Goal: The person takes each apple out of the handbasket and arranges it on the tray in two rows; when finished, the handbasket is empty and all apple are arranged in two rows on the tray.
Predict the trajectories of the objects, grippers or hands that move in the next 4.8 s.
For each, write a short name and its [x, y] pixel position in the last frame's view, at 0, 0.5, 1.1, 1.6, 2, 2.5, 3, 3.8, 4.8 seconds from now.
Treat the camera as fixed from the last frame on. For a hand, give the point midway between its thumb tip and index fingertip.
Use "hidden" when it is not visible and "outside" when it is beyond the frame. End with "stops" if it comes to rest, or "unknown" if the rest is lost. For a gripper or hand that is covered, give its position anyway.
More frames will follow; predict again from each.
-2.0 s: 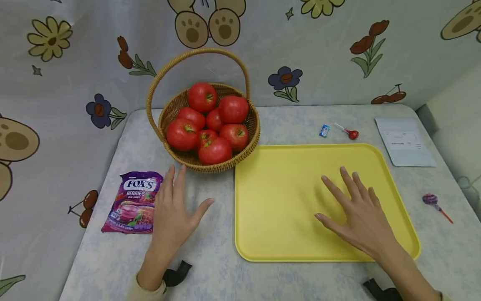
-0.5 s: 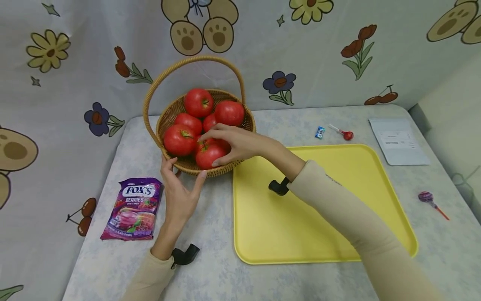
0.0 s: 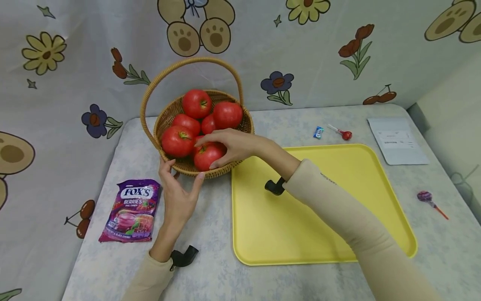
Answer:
red apple: [209, 156] [210, 156] [210, 156] [210, 151] [227, 144] [261, 155] [271, 167] [266, 172] [266, 172]
right hand: [206, 157] [208, 158] [209, 159] [210, 152] [229, 147] [266, 162] [274, 171] [269, 175] [269, 175]

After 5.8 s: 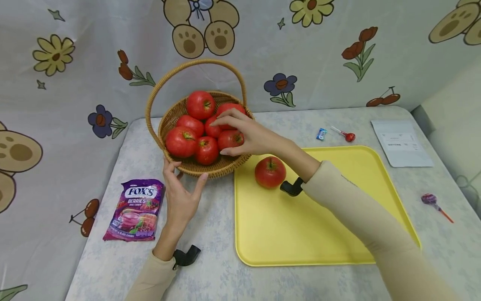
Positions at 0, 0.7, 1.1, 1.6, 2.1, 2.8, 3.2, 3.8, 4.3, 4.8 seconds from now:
red apple: [181, 142] [181, 142] [181, 142] [182, 142] [185, 140] [200, 138] [219, 134] [270, 136] [301, 155] [304, 166]
right hand: [219, 141] [187, 137] [179, 142] [179, 142] [183, 139] [200, 137] [221, 136] [277, 139] [307, 158] [307, 169]

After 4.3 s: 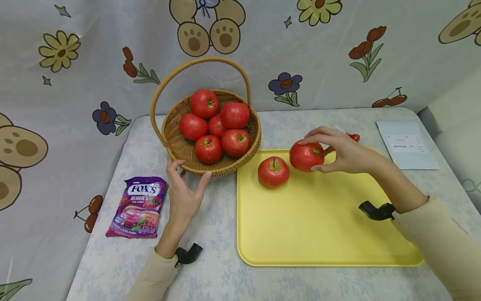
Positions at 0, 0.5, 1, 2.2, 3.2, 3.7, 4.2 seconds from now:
red apple: [307, 156] [309, 167] [308, 171] [303, 172] stops
right hand: [311, 159] [311, 170] [310, 173] [304, 168] [234, 121] [228, 121] [231, 116]

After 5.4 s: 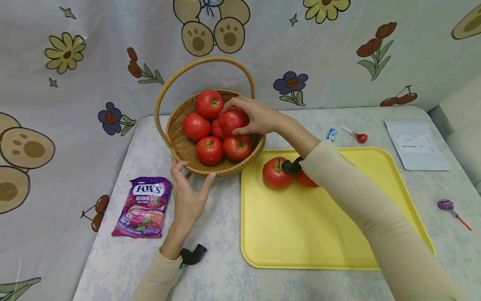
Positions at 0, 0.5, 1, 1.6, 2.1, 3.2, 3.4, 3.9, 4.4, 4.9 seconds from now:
red apple: [234, 122] [237, 121] [255, 120] [295, 128] [339, 147] [343, 171] [344, 171] [346, 172] [351, 173] [351, 173]
right hand: [230, 122] [233, 122] [255, 125] [298, 136] [344, 154] [347, 180] [348, 180] [352, 181] [351, 179] [325, 161]

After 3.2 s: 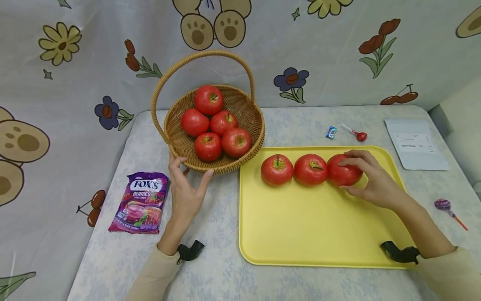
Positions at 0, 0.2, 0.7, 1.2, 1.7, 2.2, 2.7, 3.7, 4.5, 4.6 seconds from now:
red apple: [344, 170] [345, 169] [348, 171] [354, 172] stops
right hand: [346, 179] [348, 179] [351, 180] [350, 178] [324, 159] [263, 140] [230, 134] [233, 149] stops

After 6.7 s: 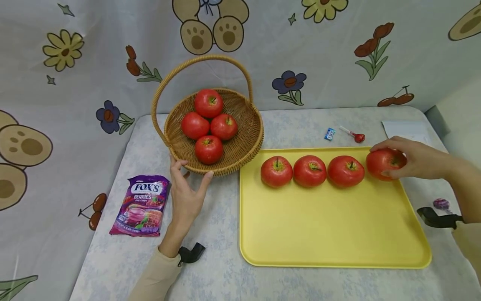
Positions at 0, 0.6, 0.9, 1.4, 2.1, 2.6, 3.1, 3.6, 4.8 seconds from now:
right hand: [382, 165] [378, 172] [378, 170] [378, 170] [351, 146] [255, 138] [221, 135] [206, 151] [208, 156]

